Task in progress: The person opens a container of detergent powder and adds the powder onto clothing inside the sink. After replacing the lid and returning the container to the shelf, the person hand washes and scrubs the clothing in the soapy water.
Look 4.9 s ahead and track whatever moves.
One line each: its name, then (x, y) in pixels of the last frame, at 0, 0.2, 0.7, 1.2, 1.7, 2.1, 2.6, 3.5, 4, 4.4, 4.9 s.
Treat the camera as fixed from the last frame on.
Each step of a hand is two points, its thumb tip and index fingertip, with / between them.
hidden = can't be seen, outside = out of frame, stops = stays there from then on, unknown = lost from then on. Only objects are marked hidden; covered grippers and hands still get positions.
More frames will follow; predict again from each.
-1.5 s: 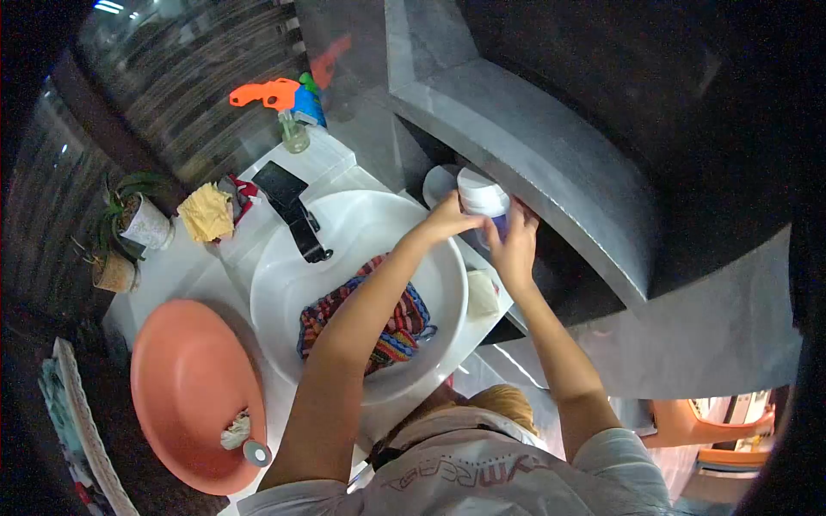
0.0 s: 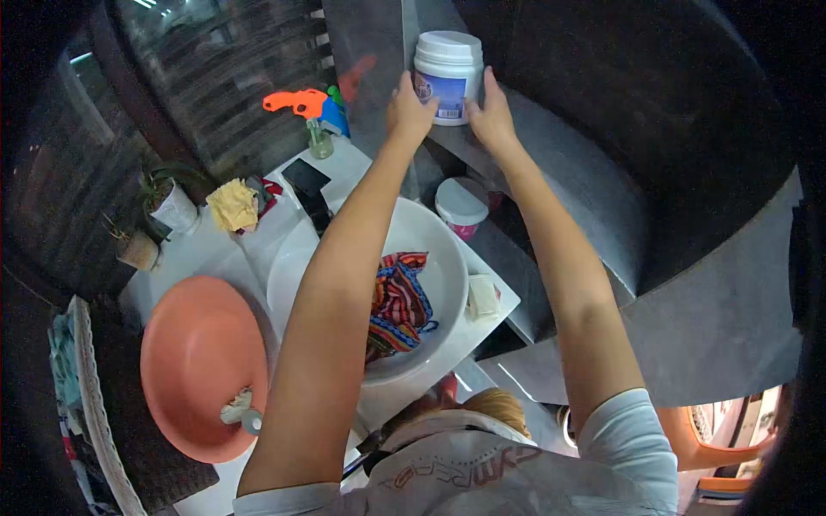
pink detergent tub with white hinged lid: (462, 208) (462, 208) (459, 198) (475, 219) (500, 237) (515, 273) (493, 294) (285, 463) (257, 448) (263, 449) (257, 480)
left hand: (437, 100)/(404, 72) (428, 135)/(422, 130) (469, 228)/(472, 213) (470, 231)/(464, 219) (482, 218)/(479, 224) (483, 257)/(486, 259) (460, 290)/(464, 293) (267, 486)/(270, 482) (237, 464)/(245, 459) (261, 473)/(255, 472) (263, 486)/(249, 482)
right hand: (465, 98)/(488, 67) (467, 179)/(468, 177) (462, 207)/(460, 212) (493, 213)/(491, 217) (533, 234)/(525, 240) (548, 279)/(539, 287) (533, 289)/(523, 300) (307, 445)/(314, 450) (275, 436)/(286, 440) (285, 430)/(304, 433) (296, 418)/(301, 417)

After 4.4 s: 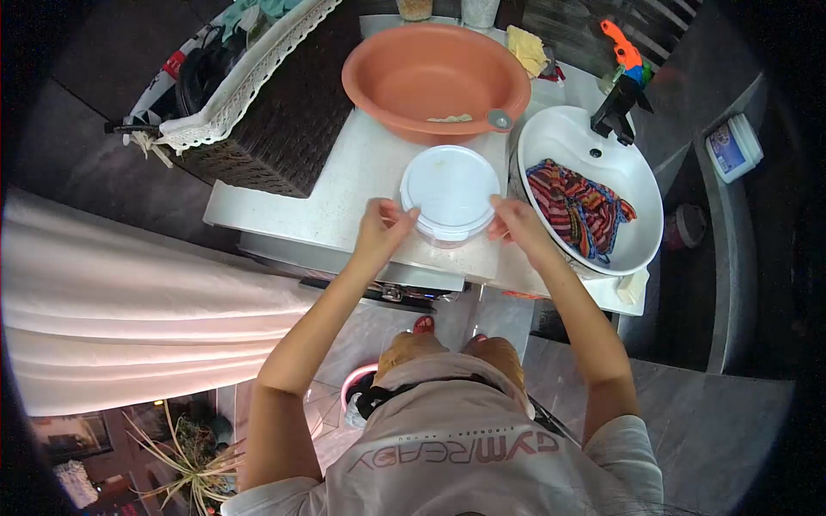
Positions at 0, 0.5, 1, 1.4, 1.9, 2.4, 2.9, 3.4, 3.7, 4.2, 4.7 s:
pink detergent tub with white hinged lid: (449, 196) (463, 199) (456, 209) (446, 209) (442, 208) (442, 210) (443, 210) (450, 211) (449, 210) (457, 209) (472, 208)
small white plastic scoop: hidden hidden hidden (452, 198) (454, 205) (449, 199) (440, 202) (444, 200) (434, 221) (455, 192) (589, 157)
left hand: (414, 213)/(397, 210) (451, 213)/(450, 195) (422, 102)/(398, 112) (365, 93)/(353, 114) (378, 117)/(375, 82) (391, 159)/(403, 120) (388, 160)/(383, 116) (408, 166)/(413, 139) (406, 163)/(413, 147) (425, 164)/(457, 144) (514, 168)/(530, 143)
right hand: (492, 200)/(493, 220) (519, 201)/(512, 207) (501, 195)/(507, 191) (482, 227)/(492, 213) (480, 220)/(486, 204) (485, 216)/(484, 206) (483, 208)/(484, 197) (473, 198)/(484, 196) (461, 212)/(472, 210) (494, 186)/(501, 196) (617, 176)/(620, 186)

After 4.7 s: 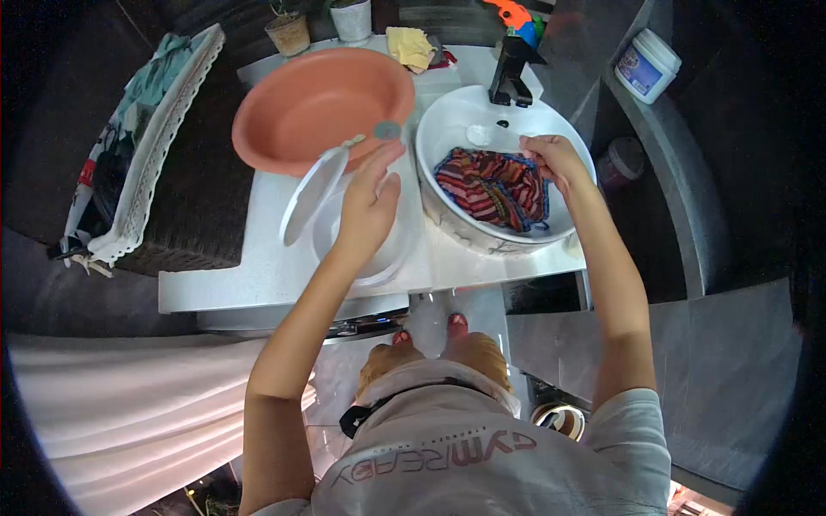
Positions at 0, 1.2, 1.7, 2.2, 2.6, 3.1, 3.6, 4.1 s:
pink detergent tub with white hinged lid: (378, 243) (378, 243) (378, 243) (378, 243) (363, 228) (373, 238) (368, 230) (360, 237)
small white plastic scoop: (484, 135) (525, 127) (525, 137) (491, 140) (438, 153) hidden hidden hidden
multicolored striped garment: (496, 187) (524, 179) (520, 179) (513, 186) stops
left hand: (395, 182)/(403, 151) (484, 163)/(482, 154) (479, 169)/(475, 160) (492, 215)/(489, 192) (403, 258)/(390, 232) (356, 199)/(340, 194) (399, 248)/(384, 243) (333, 271)/(316, 284)
right hand: (520, 143)/(526, 153) (549, 132)/(551, 137) (546, 149)/(550, 151) (528, 144)/(530, 152) (484, 150)/(486, 157) (395, 214)/(405, 219) (398, 177)/(398, 183) (396, 213)/(409, 219)

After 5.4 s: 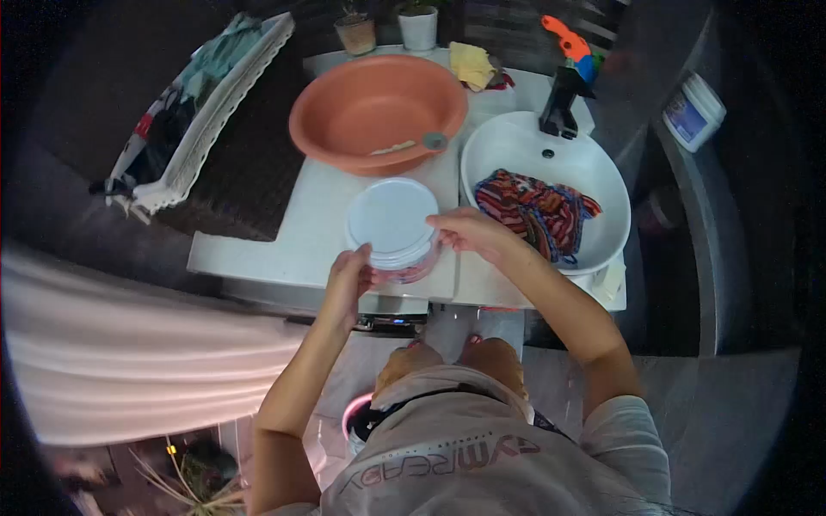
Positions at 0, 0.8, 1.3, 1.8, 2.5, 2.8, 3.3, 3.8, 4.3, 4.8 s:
pink detergent tub with white hinged lid: (394, 230) (638, 265) (663, 275) (657, 227) (642, 200) (638, 203) stops
multicolored striped garment: (539, 213) (539, 213) (539, 213) (539, 213) (539, 213) (539, 213) (539, 213) (547, 197) (572, 205) (575, 183)
left hand: (367, 246)/(368, 258) (622, 236)/(610, 240) (663, 246)/(651, 248) (652, 200)/(650, 196) (630, 201)/(629, 199) (632, 199)/(631, 199) (604, 187)/(610, 183) (508, 227)/(522, 192) (532, 226)/(536, 213) (536, 183)/(517, 159)
right hand: (429, 217)/(438, 232) (647, 305)/(634, 305) (668, 303)/(655, 303) (661, 245)/(657, 247) (638, 211)/(634, 214) (622, 215)/(621, 216) (652, 220)/(655, 218) (534, 248)/(546, 218) (567, 215)/(559, 212) (564, 185)/(570, 171)

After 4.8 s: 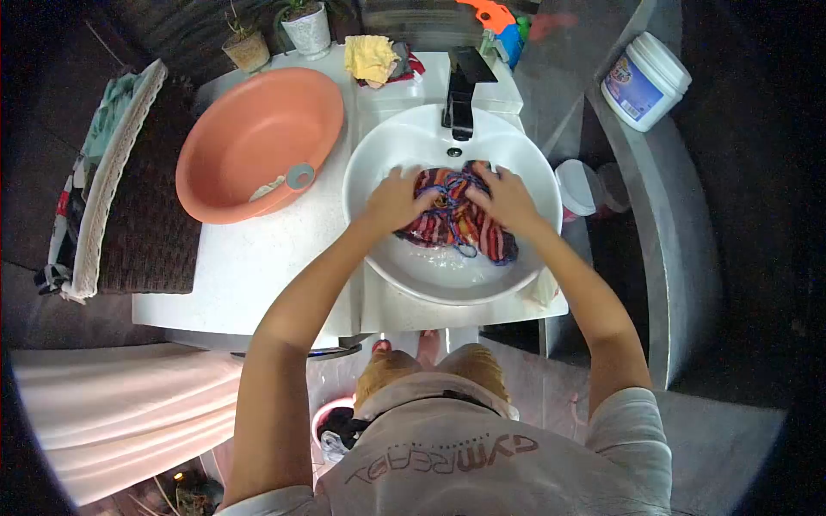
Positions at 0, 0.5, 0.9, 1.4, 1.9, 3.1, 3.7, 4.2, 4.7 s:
multicolored striped garment: (456, 213) (454, 201) (454, 194) (447, 242) (446, 240) (451, 204) (457, 214) (456, 196) (462, 218)
left hand: (433, 197)/(411, 170) (445, 211)/(443, 176) (449, 185)/(446, 171) (440, 241)/(439, 216) (426, 227)/(430, 200) (429, 190)/(436, 165) (433, 232)/(449, 198) (441, 182)/(437, 170) (424, 238)/(447, 226)
right hand: (468, 194)/(479, 173) (460, 204)/(467, 178) (466, 183)/(471, 174) (455, 247)/(464, 230) (464, 223)/(473, 216) (460, 204)/(480, 182) (450, 238)/(466, 193) (456, 188)/(476, 179) (476, 238)/(492, 181)

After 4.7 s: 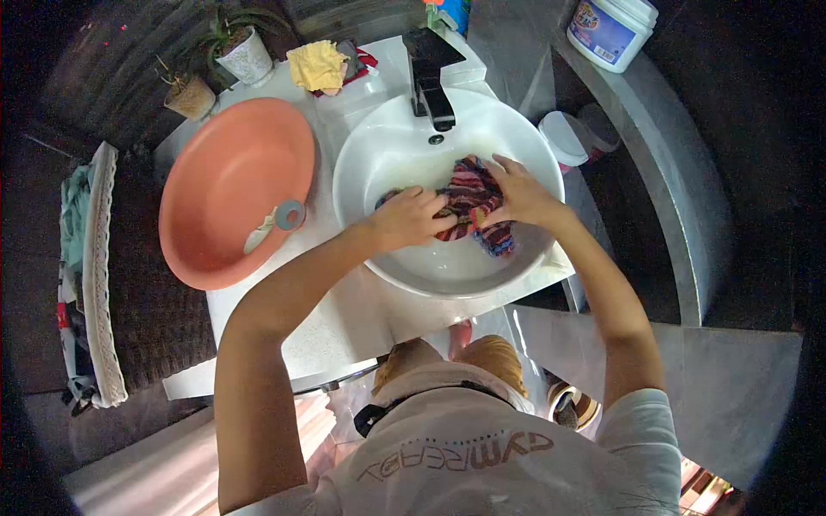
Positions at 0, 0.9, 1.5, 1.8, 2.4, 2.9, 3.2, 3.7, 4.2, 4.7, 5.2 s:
multicolored striped garment: (465, 206) (450, 183) (459, 212) (447, 217) (447, 194) (463, 204) (446, 207) (450, 195) (462, 197) (450, 209) (447, 191)
left hand: (432, 238)/(452, 220) (431, 170)/(416, 161) (431, 231)/(442, 221) (436, 226)/(435, 189) (433, 171)/(425, 171) (435, 221)/(440, 208) (441, 225)/(434, 187) (443, 176)/(432, 175) (440, 221)/(447, 202) (440, 213)/(430, 193) (435, 164)/(426, 176)
right hand: (485, 224)/(485, 162) (461, 181)/(466, 156) (476, 215)/(497, 173) (455, 225)/(463, 178) (454, 156)/(466, 164) (488, 181)/(492, 169) (452, 201)/(462, 171) (462, 151)/(471, 167) (496, 174)/(509, 184) (451, 202)/(449, 174) (449, 146)/(463, 160)

